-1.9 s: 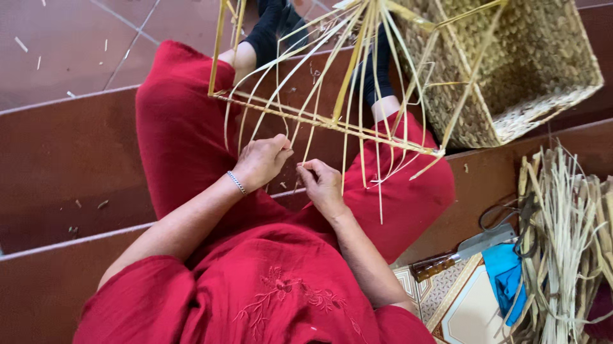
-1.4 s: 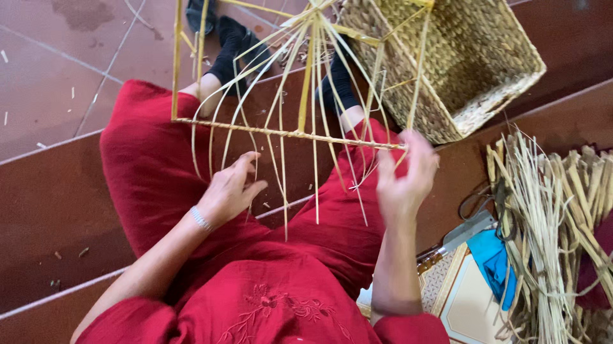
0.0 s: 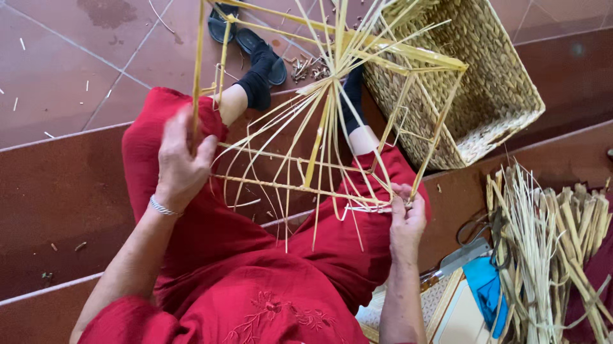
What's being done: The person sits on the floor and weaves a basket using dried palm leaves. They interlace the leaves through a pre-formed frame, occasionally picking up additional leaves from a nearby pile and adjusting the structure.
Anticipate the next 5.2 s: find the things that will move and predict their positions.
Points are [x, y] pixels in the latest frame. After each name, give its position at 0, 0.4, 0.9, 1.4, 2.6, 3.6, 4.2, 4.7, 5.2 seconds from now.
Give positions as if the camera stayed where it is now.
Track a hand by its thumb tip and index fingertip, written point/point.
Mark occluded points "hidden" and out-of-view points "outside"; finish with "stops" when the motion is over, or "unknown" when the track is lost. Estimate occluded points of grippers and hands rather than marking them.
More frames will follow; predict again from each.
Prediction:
yellow basket frame with thin ribs: [324, 105] [325, 97] [324, 100] [326, 98] [325, 96] [324, 98] [324, 101] [325, 91] [328, 104]
left hand: [209, 138]/[190, 108] [308, 84]/[303, 76] [318, 80]/[313, 77] [322, 77]/[321, 74] [335, 67]/[334, 62] [334, 80]/[335, 73] [268, 65]/[275, 68] [202, 95]/[205, 92] [219, 131]/[208, 96]
right hand: [397, 197]/[405, 185] [401, 125]/[400, 120] [349, 66]/[345, 74] [350, 76]/[349, 79] [345, 67]/[345, 60] [344, 73]/[349, 72] [392, 91]/[385, 91] [371, 169]/[395, 133] [412, 146]/[422, 134]

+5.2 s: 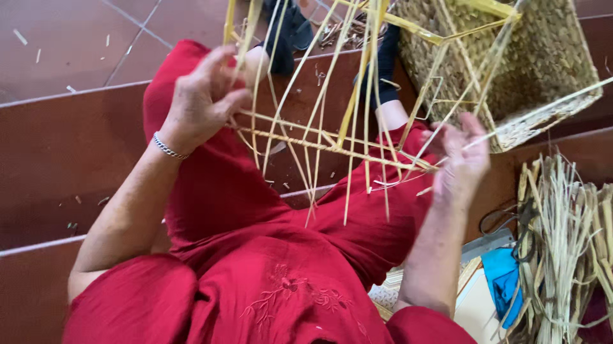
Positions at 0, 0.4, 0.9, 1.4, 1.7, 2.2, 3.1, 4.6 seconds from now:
yellow basket frame with thin ribs: [364, 72] [357, 77] [350, 81] [341, 92] [339, 90] [341, 92] [349, 80] [354, 67]
left hand: [243, 95]/[233, 55] [229, 114]/[227, 73] [238, 102]/[233, 68] [204, 86]/[216, 78] [207, 65]/[222, 53] [211, 67]/[224, 53] [223, 51]/[237, 43] [300, 165]/[296, 161]
right hand: [451, 127]/[463, 114] [373, 198]/[374, 190] [280, 195]/[278, 188] [340, 227]/[334, 216] [359, 189]/[360, 177] [365, 179]/[369, 176] [328, 185]/[330, 175] [340, 170]/[351, 152]

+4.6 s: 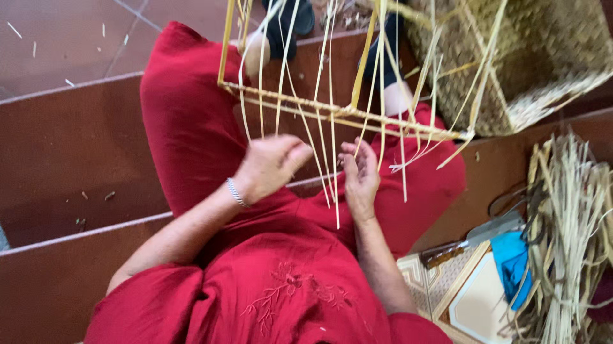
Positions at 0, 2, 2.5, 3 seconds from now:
yellow basket frame with thin ribs: [359, 48] [337, 72] [345, 73] [366, 33]
left hand: [307, 151]/[302, 148] outside outside outside
right hand: [347, 156]/[358, 137] [472, 98]/[480, 89] [479, 91]/[486, 81] [505, 96]/[508, 78]

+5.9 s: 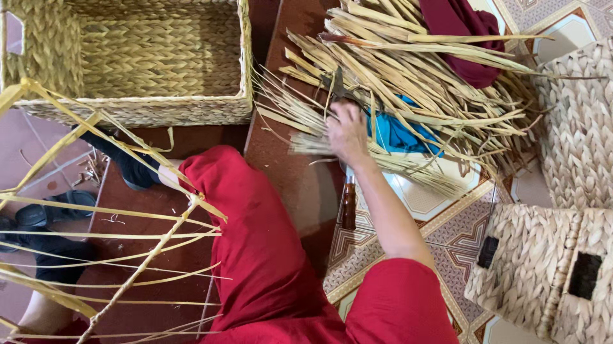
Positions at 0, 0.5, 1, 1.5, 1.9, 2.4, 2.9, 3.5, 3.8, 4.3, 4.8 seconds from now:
yellow basket frame with thin ribs: hidden hidden [85, 223] [68, 212] [10, 210] outside outside outside outside outside outside
bundle of thin pale reeds: [359, 151] [242, 164] stops
flat dried palm leaf strip: hidden hidden [383, 110] [356, 73] [221, 124] [17, 287] [26, 299] outside [3, 337] outside outside
right hand: [328, 124]/[328, 119] [372, 88]/[379, 81] [376, 75]/[378, 70] [360, 78]/[361, 68] [244, 126]/[242, 120] outside [5, 325]/outside [1, 336]/outside [4, 321]/[6, 314] outside [13, 322]/outside

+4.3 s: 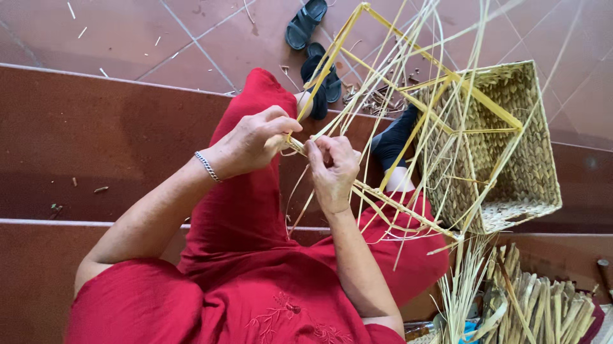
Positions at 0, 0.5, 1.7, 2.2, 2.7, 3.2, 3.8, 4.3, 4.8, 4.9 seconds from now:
yellow basket frame with thin ribs: [407, 124] [408, 124] [413, 121] [409, 122] [409, 126] [409, 127] [411, 124] [411, 128] [409, 134] [412, 144]
flat dried palm leaf strip: [302, 148] [313, 129] [314, 146] [320, 166] [325, 174] [337, 179] [318, 165] [326, 174] [319, 186] [322, 195]
left hand: [286, 143]/[296, 126] [304, 128]/[303, 118] [296, 133]/[294, 118] [303, 139]/[297, 138] [306, 145]/[314, 129] [305, 163]/[311, 159] [304, 143]/[301, 125] [314, 161]/[316, 154] [311, 153]/[307, 150] [306, 161]/[306, 157]
right hand: [308, 143]/[314, 144] [314, 151]/[313, 138] [327, 129]/[367, 101] [331, 180]/[335, 177] [329, 199]/[348, 183] [377, 206]/[382, 198] [318, 140]/[321, 127] [334, 152]/[339, 138] [332, 187]/[335, 180] [338, 202]/[341, 195]

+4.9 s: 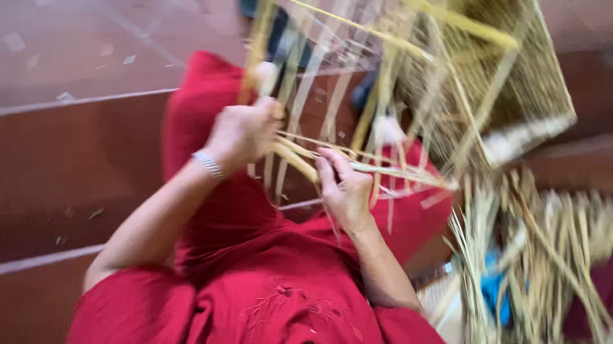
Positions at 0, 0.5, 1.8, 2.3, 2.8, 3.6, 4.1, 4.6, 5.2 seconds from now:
yellow basket frame with thin ribs: [383, 76] [309, 108] [371, 107] [371, 107] [371, 107] [370, 65] stops
flat dried palm leaf strip: [299, 160] [230, 161] [279, 155] [279, 155] [279, 155] [300, 144] [286, 139] [282, 144] [302, 152]
flat dried palm leaf strip: hidden hidden [514, 268] [453, 223] [410, 194] [348, 144] [363, 157] [368, 166] [373, 174]
left hand: [275, 128]/[273, 124] [215, 131]/[209, 137] [349, 229]/[380, 200] [366, 210]/[372, 205] [316, 173]/[318, 169] [276, 114]/[275, 105] [271, 130]/[265, 130] [277, 122]/[274, 107] [286, 143]/[286, 141]
right hand: [317, 162]/[320, 153] [442, 241]/[441, 237] [548, 273]/[536, 261] [495, 209]/[491, 201] [472, 203]/[471, 204] [322, 133]/[324, 128] [289, 131]/[301, 135] [288, 136]/[295, 130] [309, 159]/[309, 137]

